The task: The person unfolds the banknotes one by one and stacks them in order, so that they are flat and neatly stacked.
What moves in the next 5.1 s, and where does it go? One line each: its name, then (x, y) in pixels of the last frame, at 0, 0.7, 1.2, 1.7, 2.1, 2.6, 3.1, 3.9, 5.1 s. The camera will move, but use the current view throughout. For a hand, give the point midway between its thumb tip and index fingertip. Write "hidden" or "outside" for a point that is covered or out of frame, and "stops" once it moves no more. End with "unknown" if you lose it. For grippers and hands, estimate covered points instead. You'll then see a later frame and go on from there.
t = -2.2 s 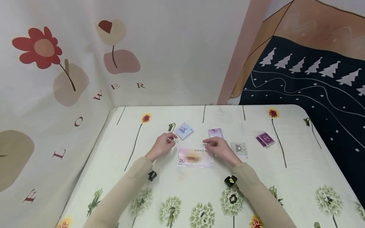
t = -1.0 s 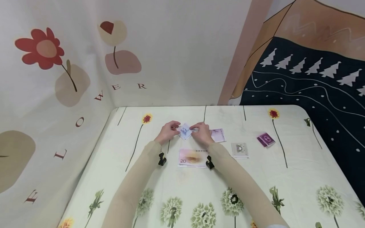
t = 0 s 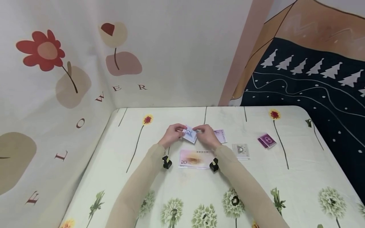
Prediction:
pale blue 10 banknote: (190, 135) (197, 135) (204, 139) (205, 145) (205, 146) (206, 146) (206, 147) (203, 149) (198, 156)
left hand: (180, 132) (187, 134) (195, 140) (201, 143) (193, 140) (189, 144) (189, 147) (184, 146) (179, 155)
right hand: (190, 132) (199, 134) (204, 135) (204, 140) (209, 143) (215, 144) (215, 143) (213, 143) (207, 153)

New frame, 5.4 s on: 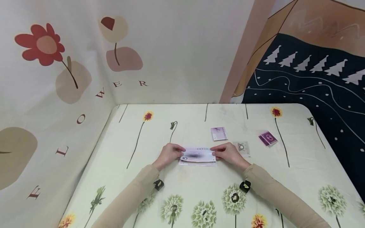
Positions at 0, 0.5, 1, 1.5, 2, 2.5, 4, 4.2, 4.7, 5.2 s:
left hand: (179, 153) (178, 154) (182, 147) (188, 144) (195, 142) (199, 134) (209, 133) (206, 132) stops
right hand: (207, 152) (207, 153) (211, 147) (218, 138) (219, 133) (218, 132) (217, 133) (218, 132) (219, 131) (214, 131)

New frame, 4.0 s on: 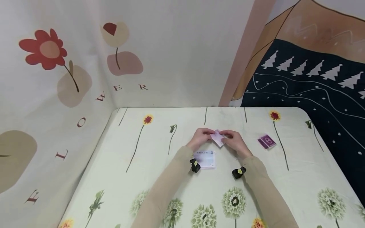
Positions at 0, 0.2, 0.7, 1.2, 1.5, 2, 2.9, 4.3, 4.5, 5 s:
light purple 5 banknote: (218, 138) (216, 136) (216, 135) (215, 138) (213, 137) (212, 138) (208, 143) (203, 147) (201, 148) (198, 154)
left hand: (208, 136) (206, 135) (205, 137) (206, 138) (208, 137) (205, 137) (194, 142) (184, 146) (182, 147) (179, 151)
right hand: (217, 136) (218, 135) (218, 133) (214, 134) (210, 134) (211, 135) (215, 140) (212, 145) (210, 146) (207, 152)

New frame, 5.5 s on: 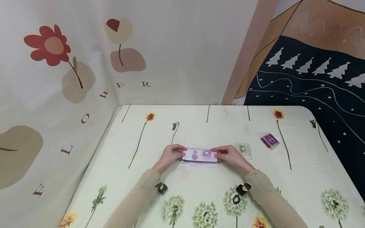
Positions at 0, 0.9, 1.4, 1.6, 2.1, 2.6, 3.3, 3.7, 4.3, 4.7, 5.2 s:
left hand: (181, 153) (180, 155) (180, 154) (182, 150) (191, 149) (198, 150) (217, 150) (224, 149) (234, 148) (236, 147) (237, 148)
right hand: (208, 153) (207, 155) (208, 154) (210, 151) (222, 149) (237, 149) (245, 148) stops

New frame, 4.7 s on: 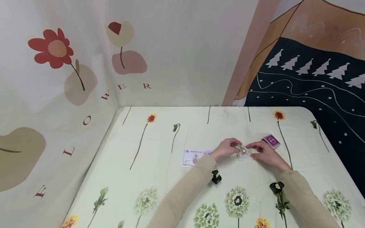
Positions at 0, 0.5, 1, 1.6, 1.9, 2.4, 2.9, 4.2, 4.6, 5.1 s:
pale green 1 banknote: (245, 153) (247, 154) (236, 144) (231, 140) (229, 140) (225, 142) (221, 142) (213, 146) (209, 149) (204, 153)
left hand: (237, 148) (238, 149) (227, 141) (221, 140) (222, 142) (218, 139) (210, 136) (195, 145) (191, 146) (185, 151)
right hand: (244, 151) (244, 150) (240, 141) (232, 137) (229, 136) (226, 135) (227, 137) (220, 145) (218, 146) (212, 150)

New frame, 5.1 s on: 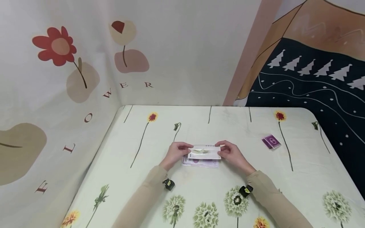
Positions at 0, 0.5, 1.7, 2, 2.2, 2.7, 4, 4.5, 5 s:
left hand: (186, 150) (182, 152) (186, 150) (190, 147) (194, 148) (202, 149) (240, 153) (251, 144) (258, 142)
right hand: (212, 150) (210, 153) (210, 154) (222, 151) (233, 149) (261, 143) (270, 143) stops

